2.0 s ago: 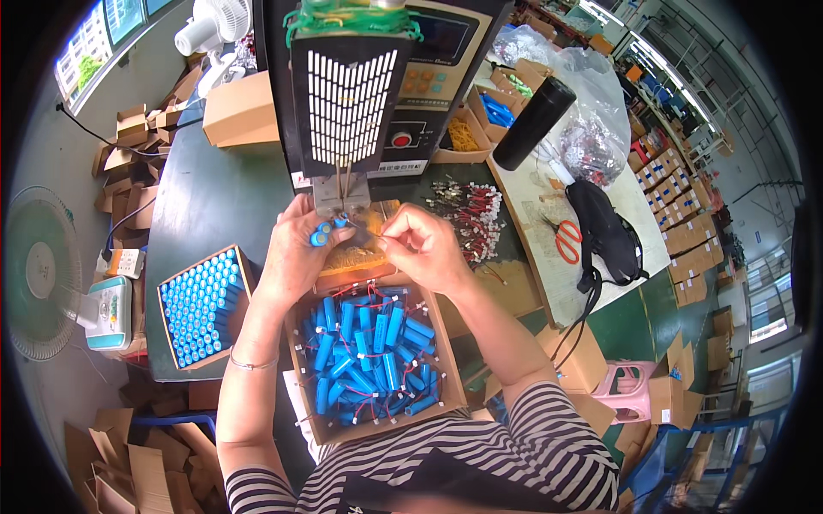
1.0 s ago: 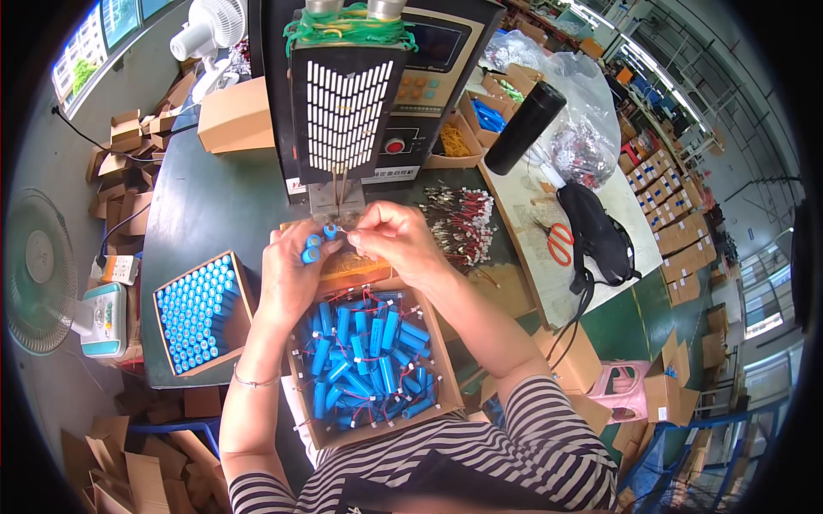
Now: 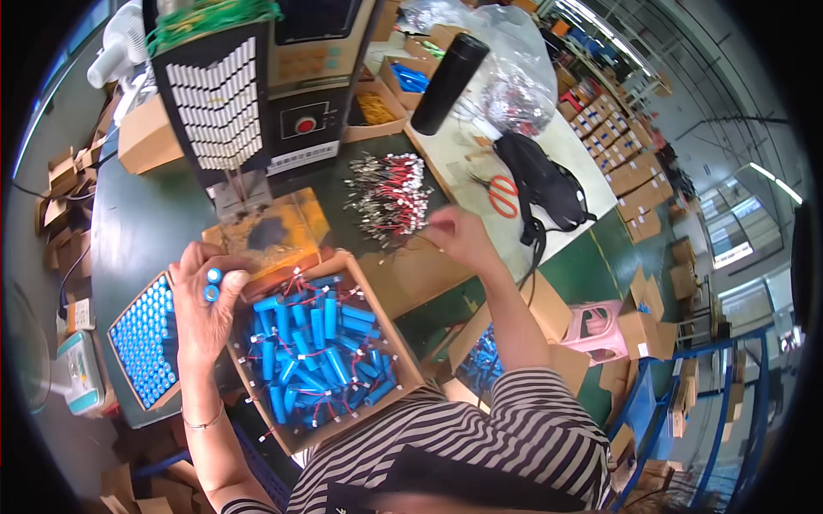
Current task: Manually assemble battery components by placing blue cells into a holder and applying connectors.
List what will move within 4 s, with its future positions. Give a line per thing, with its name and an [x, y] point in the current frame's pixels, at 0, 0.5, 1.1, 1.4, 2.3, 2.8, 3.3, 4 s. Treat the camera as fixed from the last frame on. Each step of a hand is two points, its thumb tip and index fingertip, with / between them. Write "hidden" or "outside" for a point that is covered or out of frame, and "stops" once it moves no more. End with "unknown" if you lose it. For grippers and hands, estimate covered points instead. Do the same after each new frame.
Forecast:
small bunch of blue battery cells: [212, 284] [233, 249] [245, 243] [246, 233] [208, 277] [248, 241] [248, 239] [199, 259]
red and black connector wire: [417, 231] [432, 235] [286, 232] [284, 227] [292, 280] [272, 224] [272, 219] hidden
left hand: [250, 272]/[239, 263] [252, 247]/[242, 230] [261, 242]/[254, 229] [264, 232]/[259, 219] [235, 251]/[231, 243] [261, 242]/[254, 232] [261, 238]/[255, 228] [215, 247]/[221, 258]
right hand: [423, 229]/[426, 220] [453, 245]/[451, 243] [306, 242]/[316, 241] [302, 237]/[313, 237] [304, 277]/[314, 269] [278, 227]/[284, 226] [276, 222]/[283, 221] [430, 229]/[430, 225]

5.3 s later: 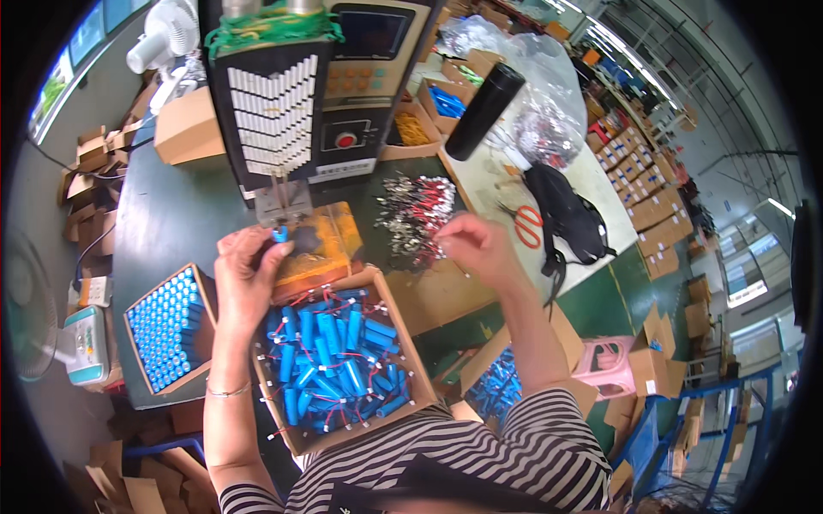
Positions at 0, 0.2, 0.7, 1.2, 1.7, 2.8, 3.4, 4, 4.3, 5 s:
red and black connector wire: [428, 244] [345, 246] [323, 232] [317, 240] [308, 252] [307, 241] hidden hidden hidden hidden
left hand: [284, 251]/[271, 238] [291, 250]/[279, 236] [294, 241]/[281, 239] [295, 243]/[283, 233] [278, 257]/[274, 244] [288, 257]/[283, 242] [212, 395]/[213, 378] [183, 354]/[170, 315] [185, 356]/[177, 322] [160, 375]/[156, 345]
right hand: [443, 245]/[439, 241] [373, 255]/[374, 251] [340, 243]/[345, 242] [340, 250]/[344, 247] [324, 258]/[328, 256] [318, 245]/[321, 245] [275, 332]/[266, 314] [202, 319]/[197, 306] [200, 323]/[189, 309] [199, 321]/[189, 314]

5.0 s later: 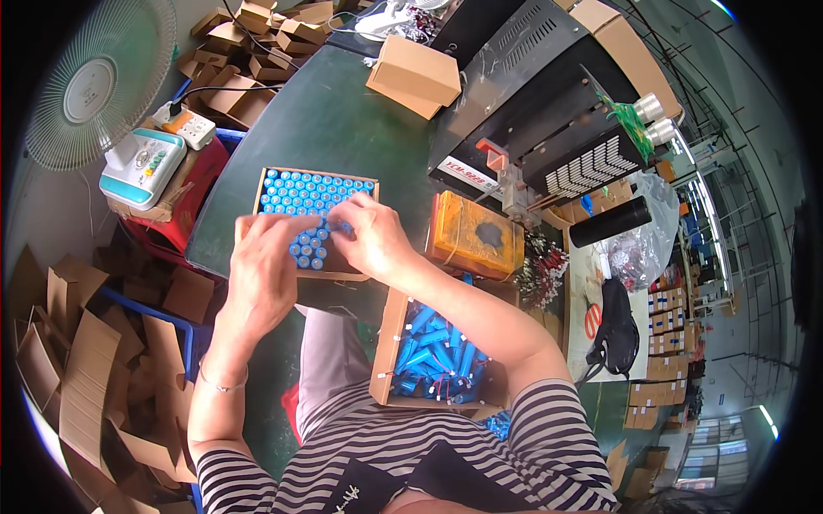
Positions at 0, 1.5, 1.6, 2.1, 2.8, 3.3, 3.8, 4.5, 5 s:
large bunch of blue battery cells: hidden [356, 215] [357, 214] [365, 251] [364, 252] [339, 274] [385, 286] [445, 221] [455, 229]
red and black connector wire: hidden hidden hidden hidden hidden hidden hidden [535, 320] [500, 253]
left hand: [278, 252]/[311, 223] [353, 253]/[358, 230] [353, 253]/[359, 229] [355, 260]/[360, 239] [357, 257]/[357, 243] [361, 272]/[348, 261] [381, 270]/[399, 255] [462, 238]/[460, 213] [469, 246]/[470, 224]
right hand: [338, 232]/[336, 220] [369, 217]/[368, 204] [368, 217]/[366, 202] [359, 222]/[358, 216] [359, 225]/[356, 213] [360, 234]/[349, 225] [405, 338]/[401, 312] [538, 323]/[541, 322] [508, 263]/[510, 262]

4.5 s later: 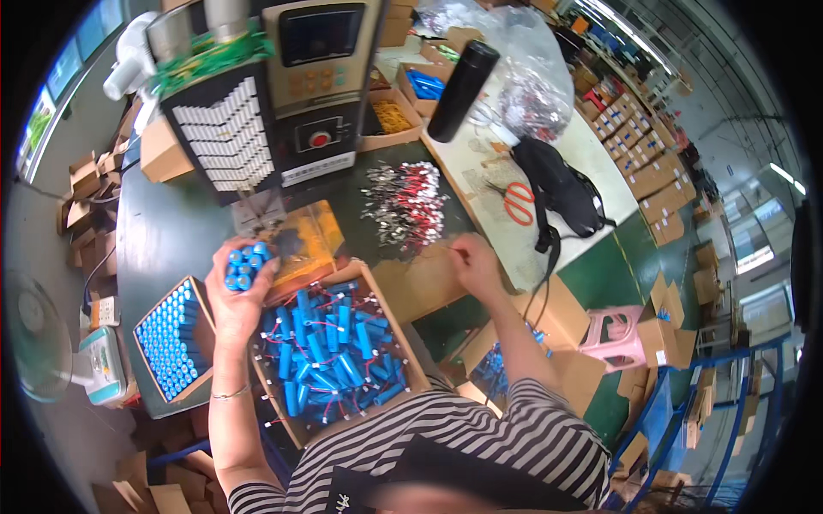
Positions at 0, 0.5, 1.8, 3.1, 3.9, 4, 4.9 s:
large bunch of blue battery cells: [246, 266] [259, 265] [222, 302] [258, 249] [251, 310] [244, 288] [246, 266]
red and black connector wire: [447, 252] [316, 247] [303, 263] [291, 232] hidden hidden hidden
left hand: [274, 264]/[254, 246] [283, 266]/[267, 248] [253, 287]/[255, 282] [282, 246]/[259, 235] [295, 316]/[275, 296] [288, 291]/[268, 276] [274, 259]/[257, 247]
right hand: [453, 252]/[456, 250] [332, 250]/[335, 246] [315, 267]/[320, 264] [299, 238]/[307, 238] [414, 204]/[408, 208] [430, 222]/[428, 222] [456, 243]/[455, 240]

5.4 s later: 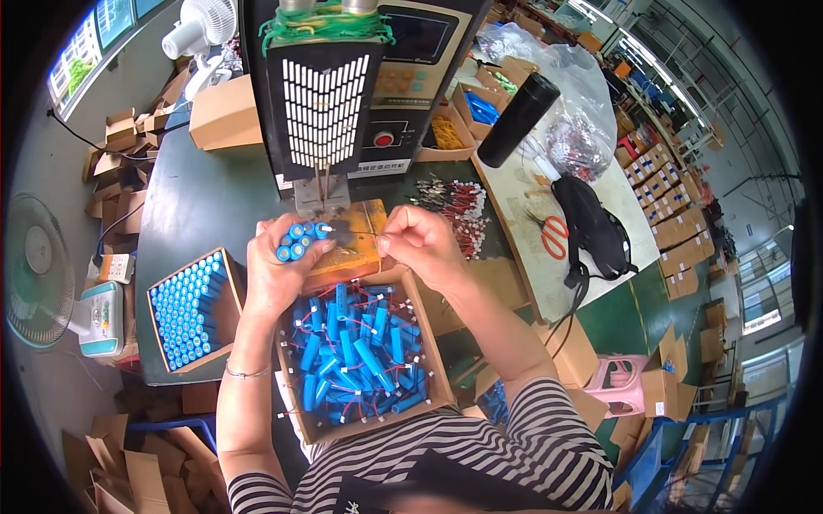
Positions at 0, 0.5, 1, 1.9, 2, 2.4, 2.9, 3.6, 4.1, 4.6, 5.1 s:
large bunch of blue battery cells: [301, 240] [300, 229] [261, 278] [283, 265] [278, 263] [292, 246] [300, 238] [300, 237] [281, 256] [291, 244] [298, 244]
red and black connector wire: [361, 234] [355, 224] [362, 242] [362, 282] [362, 273] [340, 246] [336, 220] [338, 216] hidden hidden hidden
red and black connector wire: hidden hidden hidden hidden hidden hidden hidden hidden hidden [459, 261] [358, 232]
blue battery cell: [321, 230] [322, 221] [339, 270] [332, 255] [311, 246] [315, 228] [322, 222] [324, 220] hidden hidden hidden
left hand: [327, 246]/[306, 231] [327, 234]/[300, 219] [308, 269]/[292, 263] [334, 286]/[313, 264] [320, 267]/[298, 252] [321, 246]/[307, 226] [326, 239]/[309, 230] [324, 236]/[299, 236] [321, 262]/[309, 249] [322, 247]/[311, 227] [324, 245]/[312, 230]
right hand: [382, 244]/[391, 243] [374, 234]/[382, 234] [374, 235]/[374, 240] [383, 311]/[388, 300] [377, 273]/[384, 266] [355, 249]/[360, 252] [344, 219]/[349, 223] [340, 216]/[347, 221] [471, 261]/[469, 257] [477, 259]/[473, 254] [384, 240]/[392, 241]

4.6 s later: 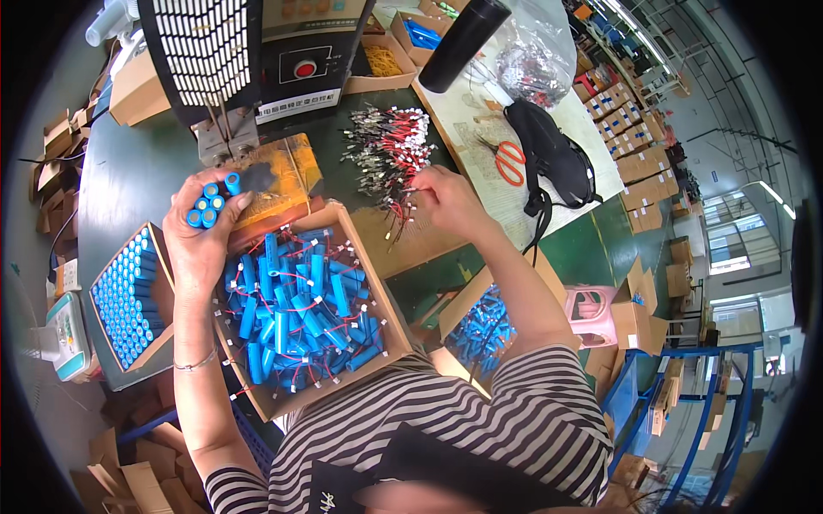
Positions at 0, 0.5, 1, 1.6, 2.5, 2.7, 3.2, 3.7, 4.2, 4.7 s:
large bunch of blue battery cells: [211, 203] [218, 202] [221, 187] [181, 256] [214, 200] [217, 189] [224, 195] [205, 222] [205, 207] [212, 201]
red and black connector wire: [405, 195] [280, 176] [272, 166] [276, 178] [252, 176] [253, 167] [257, 169] hidden hidden hidden
red and black connector wire: hidden hidden hidden hidden hidden hidden hidden hidden [399, 215] [409, 191]
blue battery cell: [233, 182] [239, 181] [243, 172] [260, 203] [238, 179] [240, 173] [244, 175] hidden hidden hidden
left hand: [245, 200]/[230, 180] [246, 197]/[231, 183] [246, 184]/[220, 185] [226, 232]/[214, 228] [245, 195]/[221, 184] [243, 185]/[223, 174] [246, 189]/[225, 179] [247, 219]/[235, 203] [240, 200]/[233, 183] [244, 193]/[232, 173]
right hand: [425, 192]/[420, 187] [310, 180]/[318, 179] [293, 173]/[301, 173] [287, 178]/[295, 179] [263, 177]/[272, 179] [262, 168]/[271, 170] [263, 170]/[272, 174] [413, 201]/[410, 194] [409, 210]/[413, 205] [424, 183]/[421, 178]

